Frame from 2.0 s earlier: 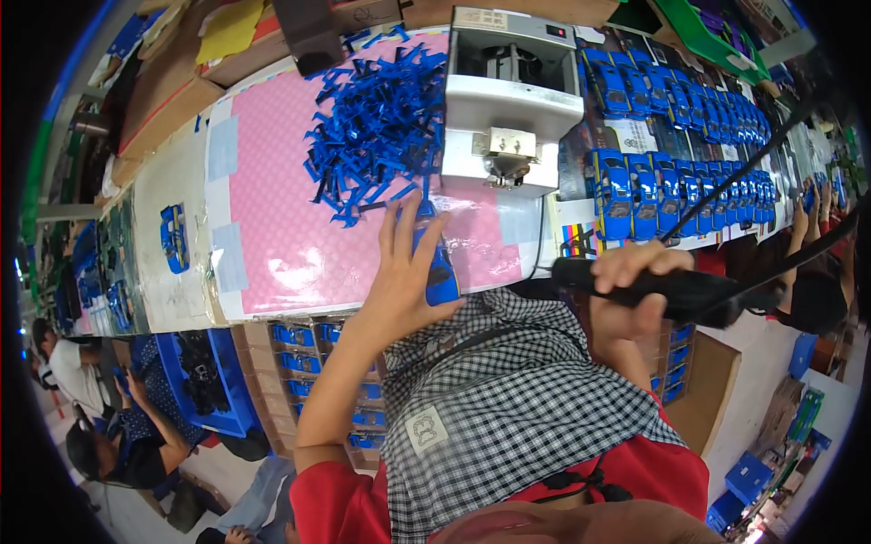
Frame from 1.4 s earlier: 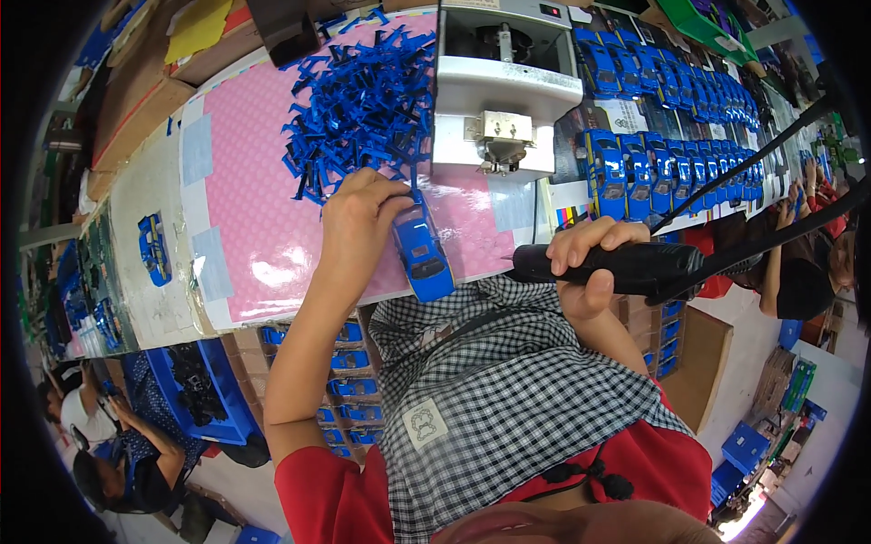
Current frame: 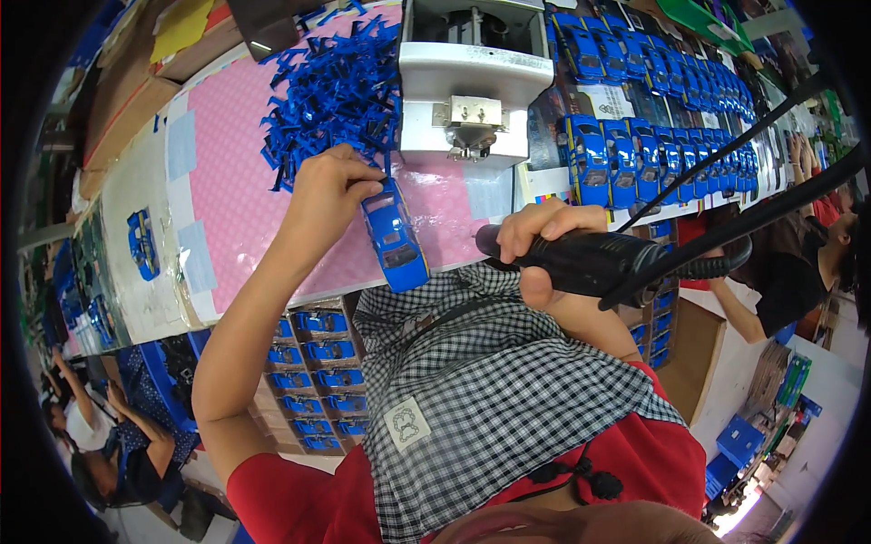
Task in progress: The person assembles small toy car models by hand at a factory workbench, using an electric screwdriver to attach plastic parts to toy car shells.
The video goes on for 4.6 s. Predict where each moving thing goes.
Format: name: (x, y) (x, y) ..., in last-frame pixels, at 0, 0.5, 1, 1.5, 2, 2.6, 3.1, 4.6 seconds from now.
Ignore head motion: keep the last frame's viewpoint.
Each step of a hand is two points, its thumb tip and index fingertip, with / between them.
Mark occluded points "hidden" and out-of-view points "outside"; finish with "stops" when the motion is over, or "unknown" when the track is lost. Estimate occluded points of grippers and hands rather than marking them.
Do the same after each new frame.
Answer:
black electric screwdriver: (582, 261) (567, 275) (607, 83) (533, 147) (493, 132) (633, 188) (561, 145) (627, 234)
blue toy car shell: (393, 237) (380, 226) (406, 265) (428, 265) (427, 262) (431, 262) (436, 262) (155, 246)
left hand: (373, 188)/(379, 172) (390, 247)/(395, 196) (403, 232)/(436, 217) (424, 225)/(450, 209) (422, 223)/(451, 215) (428, 226)/(449, 205) (431, 224)/(446, 199) (179, 246)/(157, 223)
right hand: (513, 290)/(550, 233) (502, 306)/(541, 248) (558, 73)/(575, 37) (444, 174)/(479, 124) (403, 189)/(424, 139) (586, 282)/(598, 125) (502, 170)/(530, 110) (647, 256)/(633, 198)

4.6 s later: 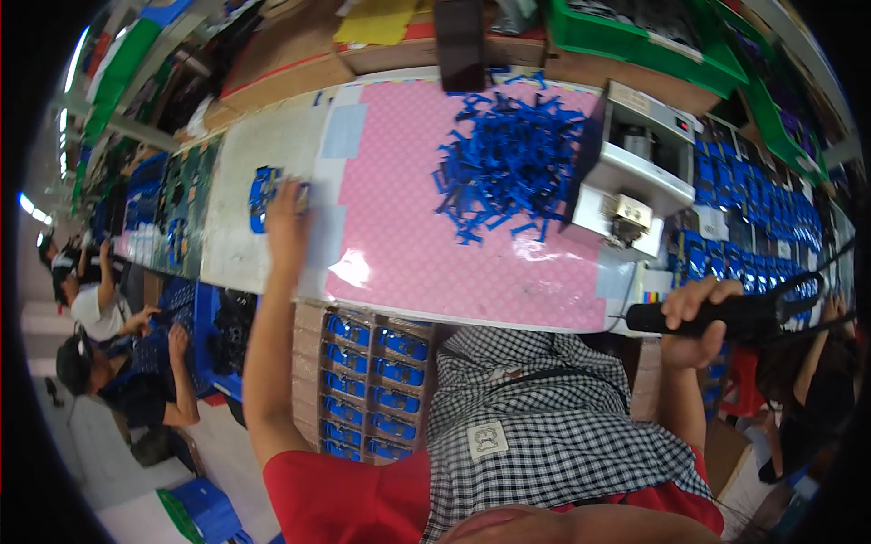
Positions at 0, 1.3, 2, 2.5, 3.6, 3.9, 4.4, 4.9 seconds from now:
black electric screwdriver: (708, 318) (746, 397) (681, 322) (677, 327) (688, 313) (689, 322) stops
blue toy car shell: (295, 199) (274, 198) stops
blue toy car shell: (691, 257) (640, 310) (523, 274) (523, 274) (529, 275) stops
left hand: (306, 212)/(297, 182) (610, 346)/(656, 296) (458, 235)/(467, 219) (457, 253)/(467, 234) (503, 238)/(504, 231) (509, 236)/(504, 232) (512, 227)/(511, 221) (511, 233)/(515, 229)
right hand: (719, 333)/(715, 295) (749, 426)/(761, 389) (674, 332)/(681, 304) (638, 330)/(667, 304) (656, 309)/(677, 287) (656, 319)/(679, 296) unknown

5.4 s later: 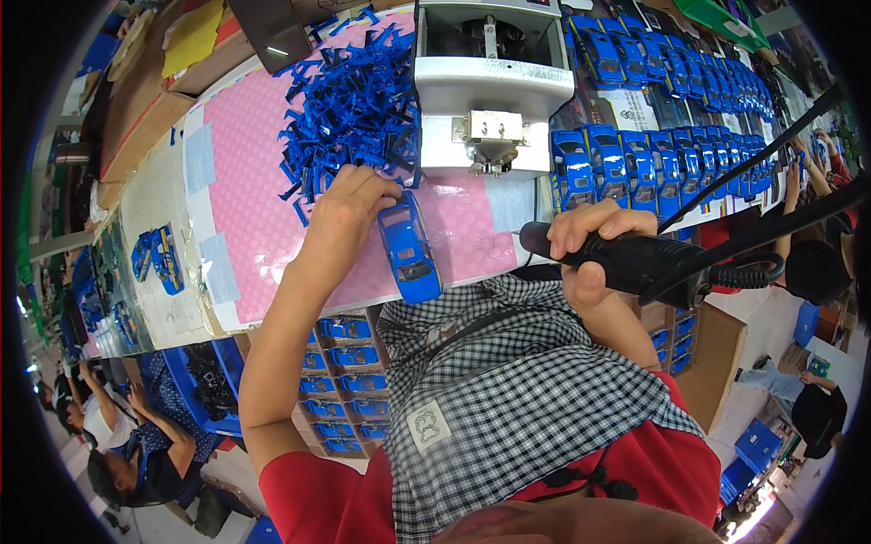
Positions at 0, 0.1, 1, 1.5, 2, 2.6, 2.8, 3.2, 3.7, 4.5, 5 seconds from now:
black electric screwdriver: (619, 260) (620, 262) (597, 300) (597, 296) (625, 255) (583, 192) (559, 238) (562, 249) (683, 85) (640, 129) (650, 210)
blue toy car shell: (408, 248) (407, 250) (407, 254) (410, 255) (408, 270) (434, 286) (441, 285) (421, 261) (462, 246) (432, 261) (432, 260)
small blue plastic spoiler: (395, 197) (394, 197) hidden hidden hidden hidden hidden hidden hidden (438, 206) (440, 211)
left hand: (386, 199)/(389, 191) (384, 196)/(387, 190) (391, 202)/(397, 192) (409, 220)/(405, 193) (406, 258)/(395, 211) (424, 246)/(452, 229) (443, 247)/(461, 235) (447, 258)/(423, 215) (460, 270)/(459, 216) (426, 212)/(430, 196) (429, 217)/(436, 204)
right hand: (576, 278)/(608, 226) (573, 281)/(606, 228) (536, 336)/(581, 273) (538, 335)/(586, 278) (573, 315)/(605, 210) (596, 220)/(577, 140) (536, 294)/(552, 182) (559, 305)/(563, 196) (780, 101)/(740, 68) (610, 111)/(614, 76) (658, 215)/(644, 162)

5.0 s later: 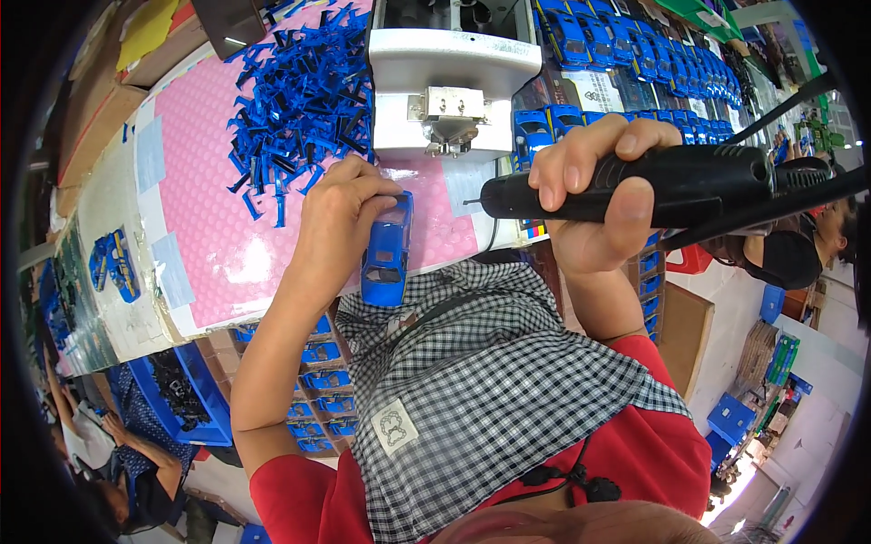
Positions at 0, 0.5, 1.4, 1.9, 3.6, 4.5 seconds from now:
black electric screwdriver: (633, 190) (634, 213) (526, 225) (475, 188) (525, 189) (479, 169)
blue toy car shell: (388, 250) (401, 246) (398, 260) (402, 259) (422, 264) (424, 270)
left hand: (384, 204)/(392, 190) (408, 240)/(406, 192) (384, 228)/(406, 206) (385, 223)/(408, 202) (405, 229)/(427, 206) (408, 231)/(424, 206)
right hand: (643, 196)/(623, 139) (633, 230)/(623, 165) (476, 266)/(509, 164) (400, 210)/(446, 142) (461, 228)/(499, 127) (383, 260)/(385, 187)

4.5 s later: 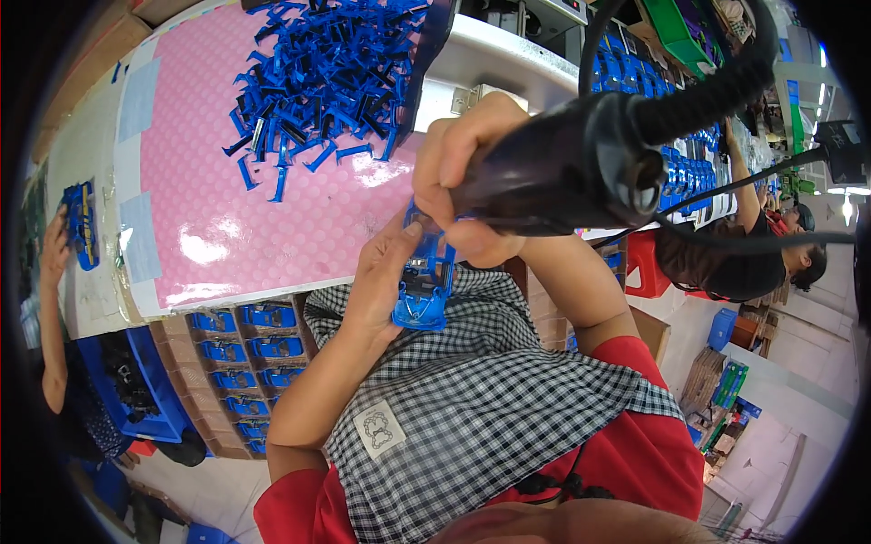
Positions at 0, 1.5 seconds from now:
black electric screwdriver: (551, 170) (650, 138)
right hand: (429, 246)/(448, 169) (667, 138)/(640, 91)

